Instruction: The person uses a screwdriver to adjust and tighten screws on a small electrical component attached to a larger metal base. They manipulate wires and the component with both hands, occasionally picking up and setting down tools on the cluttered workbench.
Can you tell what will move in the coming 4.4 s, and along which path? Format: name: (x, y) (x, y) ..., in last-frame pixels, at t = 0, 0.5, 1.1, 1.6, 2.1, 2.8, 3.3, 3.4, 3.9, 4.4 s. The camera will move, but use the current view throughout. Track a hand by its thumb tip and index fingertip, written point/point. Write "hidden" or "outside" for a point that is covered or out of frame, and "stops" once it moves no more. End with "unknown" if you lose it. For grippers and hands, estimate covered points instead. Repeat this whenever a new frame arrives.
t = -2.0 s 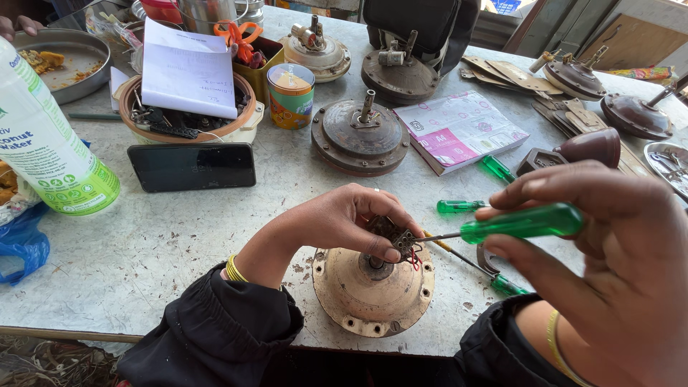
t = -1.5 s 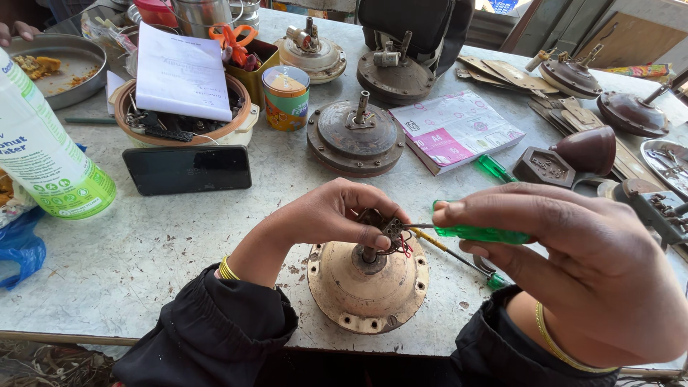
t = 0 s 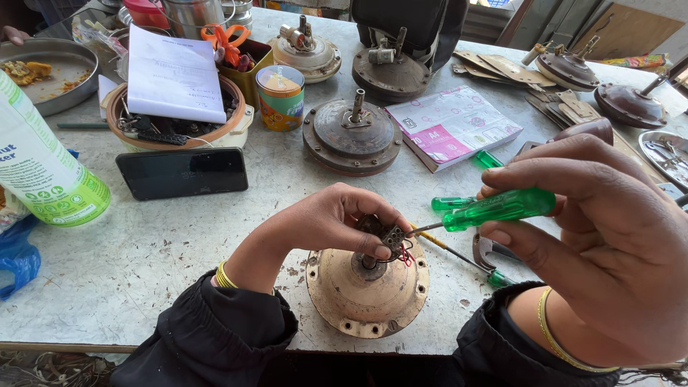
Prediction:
green-handled screwdriver: (482, 213) (483, 210) (517, 220) (534, 246) (529, 252) (525, 256) (517, 235) (518, 232) (523, 239) (475, 300)
small terminal block with wires: (391, 239) (397, 239) (402, 243) (404, 245) (402, 246) (405, 245) (404, 243) (405, 244) (406, 240) (418, 246)
left hand: (384, 257)/(408, 230) (391, 257)/(413, 230) (405, 263)/(422, 239) (404, 265)/(421, 240) (402, 266)/(419, 242) (407, 267)/(420, 244) (409, 267)/(421, 241) (408, 267)/(420, 241) (410, 263)/(418, 238) (426, 271)/(442, 242)
right hand: (495, 233)/(499, 170) (491, 227)/(503, 169) (490, 222)/(608, 183) (495, 244)/(624, 226) (490, 252)/(630, 236) (513, 269)/(611, 238) (536, 246)/(583, 209) (544, 245)/(587, 201) (528, 242)/(596, 223) (476, 315)/(476, 287)

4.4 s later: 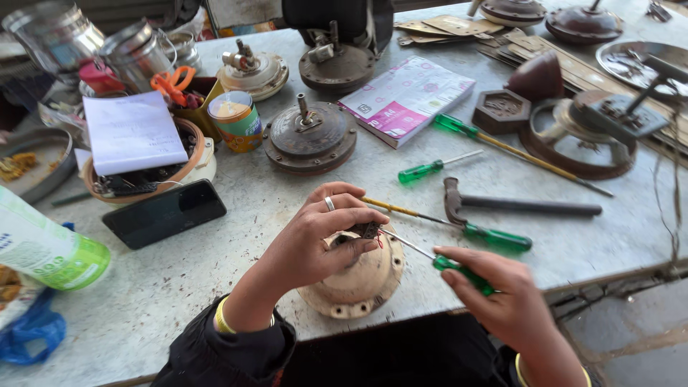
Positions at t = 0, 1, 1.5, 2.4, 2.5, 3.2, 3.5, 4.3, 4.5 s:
green-handled screwdriver: (443, 263) (411, 349) (420, 345) (432, 343) (432, 342) (442, 323) (416, 301) (420, 312) (441, 314)
small terminal block with wires: (365, 229) (371, 304) (364, 298) (373, 302) (375, 303) (383, 302) (384, 299) stops
left hand: (378, 249)/(385, 220) (404, 309)/(368, 283) (394, 289)/(375, 273) (394, 309)/(378, 285) (394, 309)/(379, 287) (395, 305)/(389, 288) (397, 305)/(390, 289) (398, 304)/(385, 285) (397, 303)/(384, 284)
right hand: (446, 277)/(441, 251) (417, 368)/(404, 340) (429, 358)/(407, 340) (436, 355)/(413, 316) (436, 355)/(414, 316) (455, 339)/(423, 308) (458, 329)/(422, 297) (454, 341)/(419, 303) (453, 328)/(421, 301)

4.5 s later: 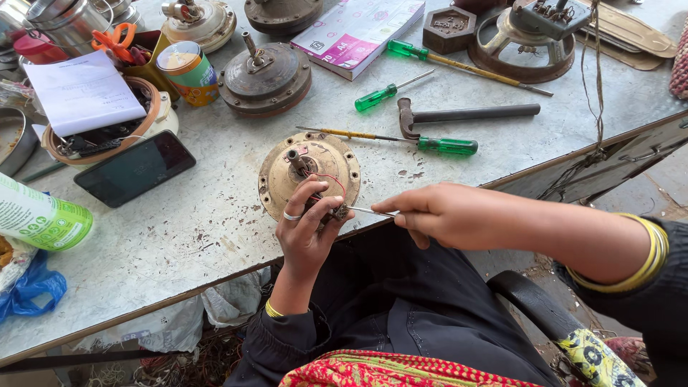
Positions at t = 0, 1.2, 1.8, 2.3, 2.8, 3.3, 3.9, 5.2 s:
green-handled screwdriver: (390, 214) (393, 204) (363, 206) (366, 203) (370, 209) (368, 205) (381, 210) (394, 227)
right hand: (399, 221)/(374, 208) (418, 221)/(370, 196) (401, 226)/(399, 209) (405, 219)/(392, 187) (391, 225)/(389, 205) (406, 225)/(393, 203) (405, 233)/(391, 208) (391, 240)/(382, 216)

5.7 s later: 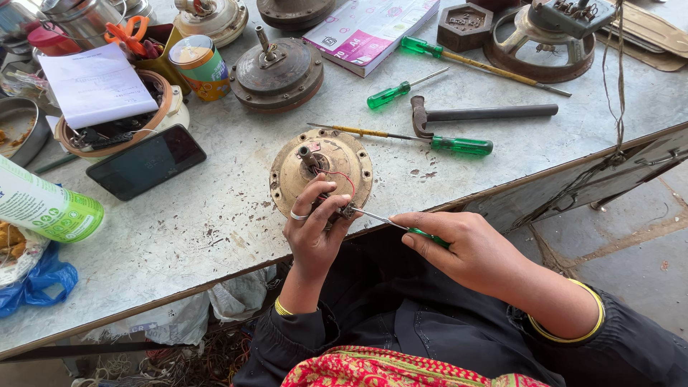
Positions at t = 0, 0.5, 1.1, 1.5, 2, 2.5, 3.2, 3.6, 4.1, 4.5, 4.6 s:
green-handled screwdriver: (406, 228) (407, 227) (391, 211) (400, 207) (396, 204) (367, 209) (393, 211) (383, 214) (390, 220) stops
right hand: (405, 241)/(393, 219) (409, 240)/(391, 218) (401, 224)/(395, 211) (424, 226)/(391, 199) (424, 220)/(409, 202) (409, 231)/(400, 206) (398, 226)/(415, 209) (418, 227)/(401, 207) (407, 233)/(397, 215) stops

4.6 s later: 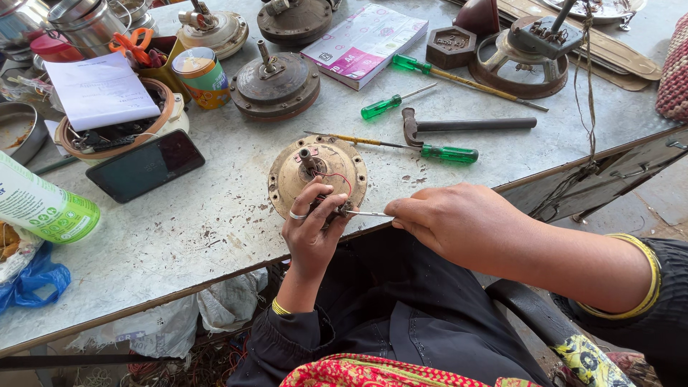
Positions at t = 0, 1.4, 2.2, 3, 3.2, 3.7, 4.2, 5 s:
green-handled screwdriver: (385, 215) (362, 203) (367, 212) (366, 211) (368, 211) (360, 210) (358, 212) (370, 213)
right hand: (401, 228)/(388, 212) (401, 215)/(394, 209) (413, 235)/(395, 218) (400, 230)/(396, 213) (402, 228)/(400, 218) (402, 216)/(380, 190) (396, 231)/(392, 220) (387, 233)/(408, 215)

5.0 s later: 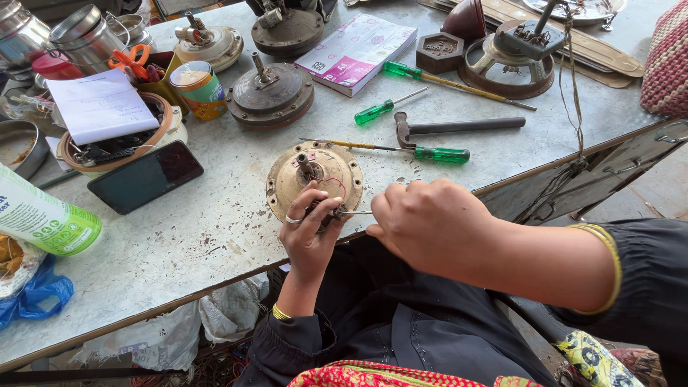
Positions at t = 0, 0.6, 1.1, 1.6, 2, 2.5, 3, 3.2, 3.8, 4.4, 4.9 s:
green-handled screwdriver: (365, 213) (362, 216) (425, 186) (399, 188) (402, 186) (440, 176) (432, 185) (404, 198) (366, 216) (355, 222) (350, 230)
small terminal block with wires: (337, 212) (335, 211) (347, 197) (359, 175) (369, 159) (364, 168) (359, 179) (340, 194) (330, 209) (337, 211) (338, 211)
left hand: (349, 213)/(336, 200) (349, 214)/(335, 200) (358, 203)/(349, 188) (364, 176)/(366, 174) (378, 166)/(366, 149) (372, 166)/(366, 164) (373, 186)/(369, 172) (353, 203)/(349, 186) (344, 215)/(336, 196) stops
right hand: (383, 231)/(403, 213) (401, 236)/(395, 220) (415, 178)/(403, 174) (406, 173)/(383, 172) (406, 172)/(385, 169) (445, 164)/(427, 160) (427, 176)/(414, 170) (404, 205)/(392, 190) (354, 219)/(354, 205) (356, 226)/(355, 207) (357, 229)/(354, 206)

